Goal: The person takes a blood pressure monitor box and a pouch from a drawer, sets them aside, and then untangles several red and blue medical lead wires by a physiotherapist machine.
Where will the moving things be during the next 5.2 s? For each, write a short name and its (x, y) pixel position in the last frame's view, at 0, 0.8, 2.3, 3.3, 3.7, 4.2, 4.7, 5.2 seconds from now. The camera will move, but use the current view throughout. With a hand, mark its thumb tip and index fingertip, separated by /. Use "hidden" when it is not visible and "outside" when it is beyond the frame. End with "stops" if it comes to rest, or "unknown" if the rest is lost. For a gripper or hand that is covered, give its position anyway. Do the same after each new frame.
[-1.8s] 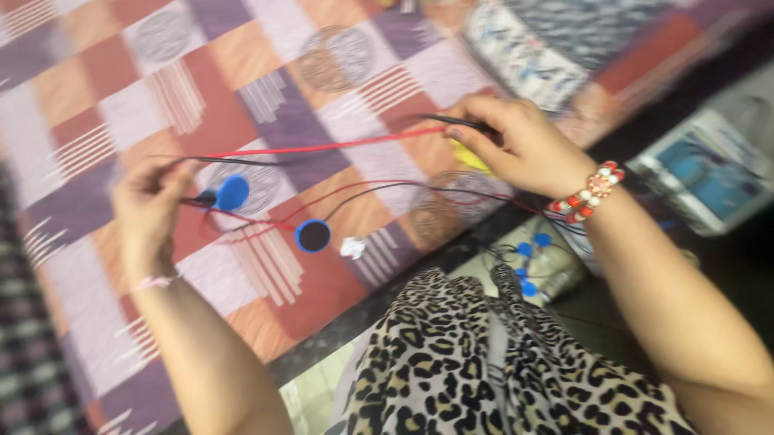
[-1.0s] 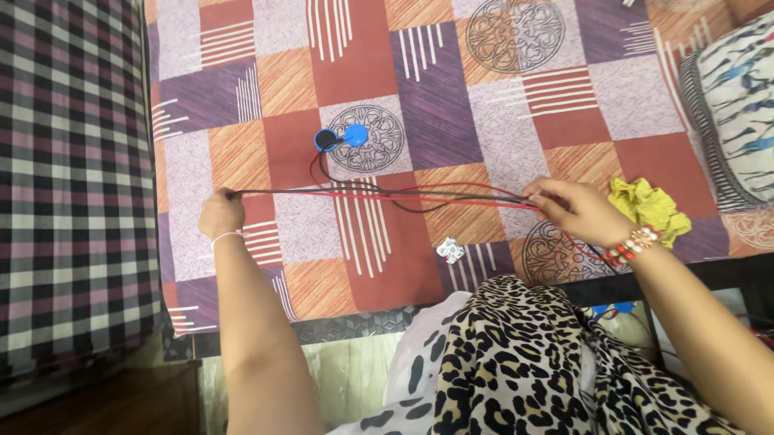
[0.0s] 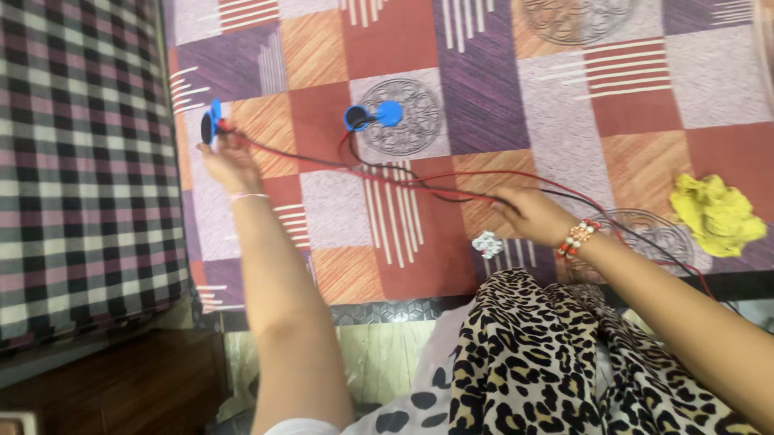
red and black lead wire with blue pads: (405, 184) (515, 217) stops
blue lead wire with round pads: (649, 321) (649, 321) outside outside outside outside outside outside
red and black lead wire with blue pads: (590, 285) (590, 285) (590, 285) (692, 394) outside outside outside outside
left hand: (200, 143)/(220, 122) (523, 105)/(525, 106) outside outside outside outside outside outside
right hand: (495, 205)/(490, 196) (617, 229)/(614, 215) outside outside outside outside outside outside

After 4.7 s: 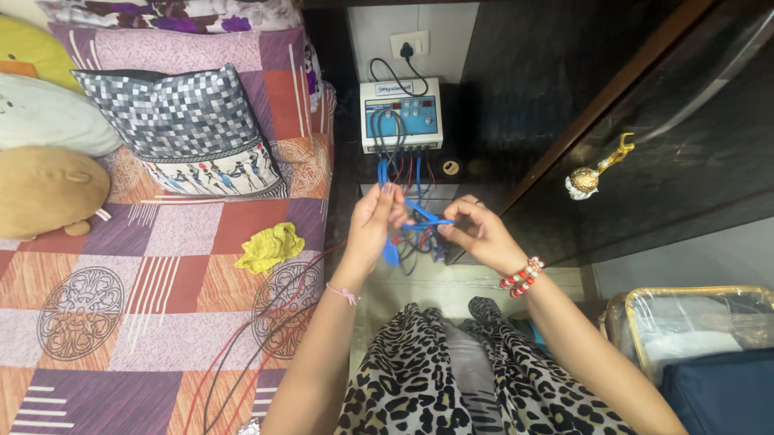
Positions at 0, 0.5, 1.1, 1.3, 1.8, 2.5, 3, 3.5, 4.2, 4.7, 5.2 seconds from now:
blue lead wire with round pads: (414, 211) (423, 208) (427, 182) (417, 178) (417, 184) (409, 227) (411, 185) (391, 185) (406, 197) (409, 189) (367, 196)
red and black lead wire with blue pads: (414, 245) (421, 248) (410, 260) (405, 264) (399, 265) (377, 266) (379, 278) (367, 294) (381, 277) (374, 294) (353, 298)
left hand: (389, 184)/(403, 200) (399, 184)/(390, 196) (423, 188)/(431, 204) (414, 185)/(423, 201) (408, 167)/(433, 177) (394, 171)/(415, 153) (404, 176)/(432, 160) (364, 165)/(374, 136) (399, 178)/(406, 177) (405, 190)/(410, 193) (360, 188)/(368, 187)
right hand: (443, 230)/(444, 223) (485, 197)/(489, 200) (426, 243)/(418, 221) (424, 242)/(416, 229) (438, 251)/(434, 242) (472, 225)/(456, 216) (411, 257)/(409, 242) (426, 260)/(427, 251) (455, 265)/(445, 242) (410, 276)/(402, 252) (423, 258)/(415, 244)

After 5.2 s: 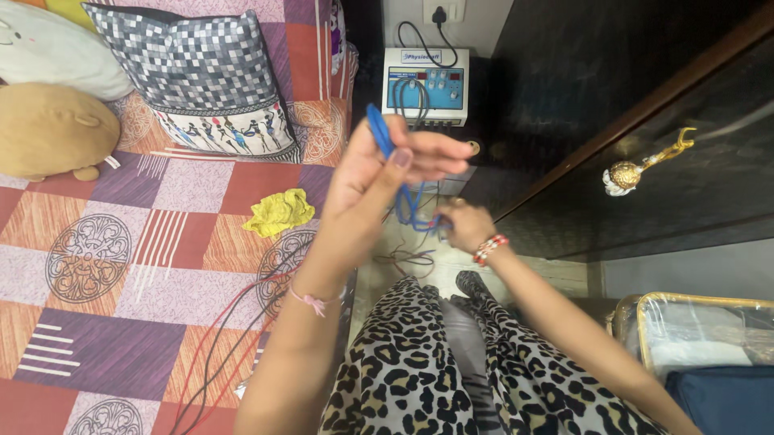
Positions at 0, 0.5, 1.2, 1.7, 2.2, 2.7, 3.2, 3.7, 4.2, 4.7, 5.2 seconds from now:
blue lead wire with round pads: (393, 163) (436, 161) (187, 247) (84, 370) outside (211, 424) (296, 311) stops
left hand: (402, 147)/(409, 147) (442, 189)/(466, 191) outside outside outside outside (103, 419)/(86, 410) (315, 210)/(321, 195) (417, 181)/(422, 159) (415, 189)/(416, 173) (394, 203)/(397, 194)
right hand: (442, 233)/(434, 218) (443, 193)/(444, 127) (360, 189)/(354, 187) (165, 279)/(167, 273) (190, 300)/(193, 295) (209, 333)/(199, 328) (254, 277)/(249, 276) (428, 213)/(421, 214) (450, 165)/(448, 157) (450, 142)/(449, 154) (439, 161)/(440, 164)

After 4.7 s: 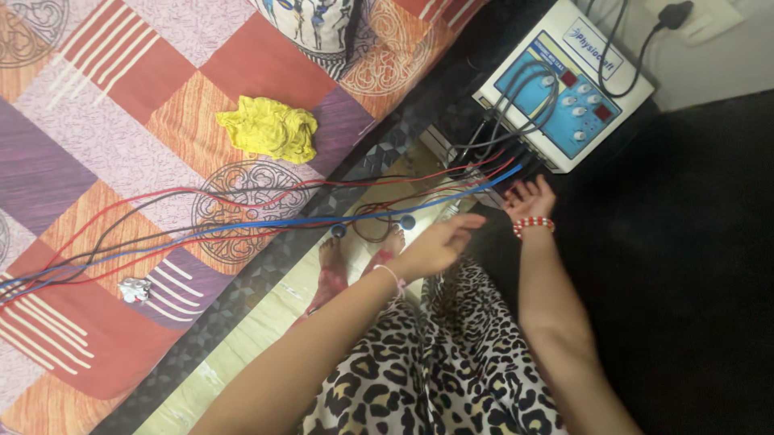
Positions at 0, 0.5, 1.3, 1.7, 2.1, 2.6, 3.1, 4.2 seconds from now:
red and black lead wire with blue pads: (375, 221) (375, 221) (427, 223) (461, 225) (446, 294) (445, 283) (448, 370) (462, 305)
left hand: (464, 239)/(480, 221) (428, 238)/(440, 228) (447, 228)/(445, 205) (442, 292)/(440, 276) (421, 334)/(440, 306) (393, 378)/(403, 377) outside unknown
right hand: (538, 174)/(523, 179) (509, 183)/(507, 187) (448, 242)/(446, 233) (456, 285)/(449, 267) (465, 426)/(450, 388) outside outside (424, 420)/(441, 401)

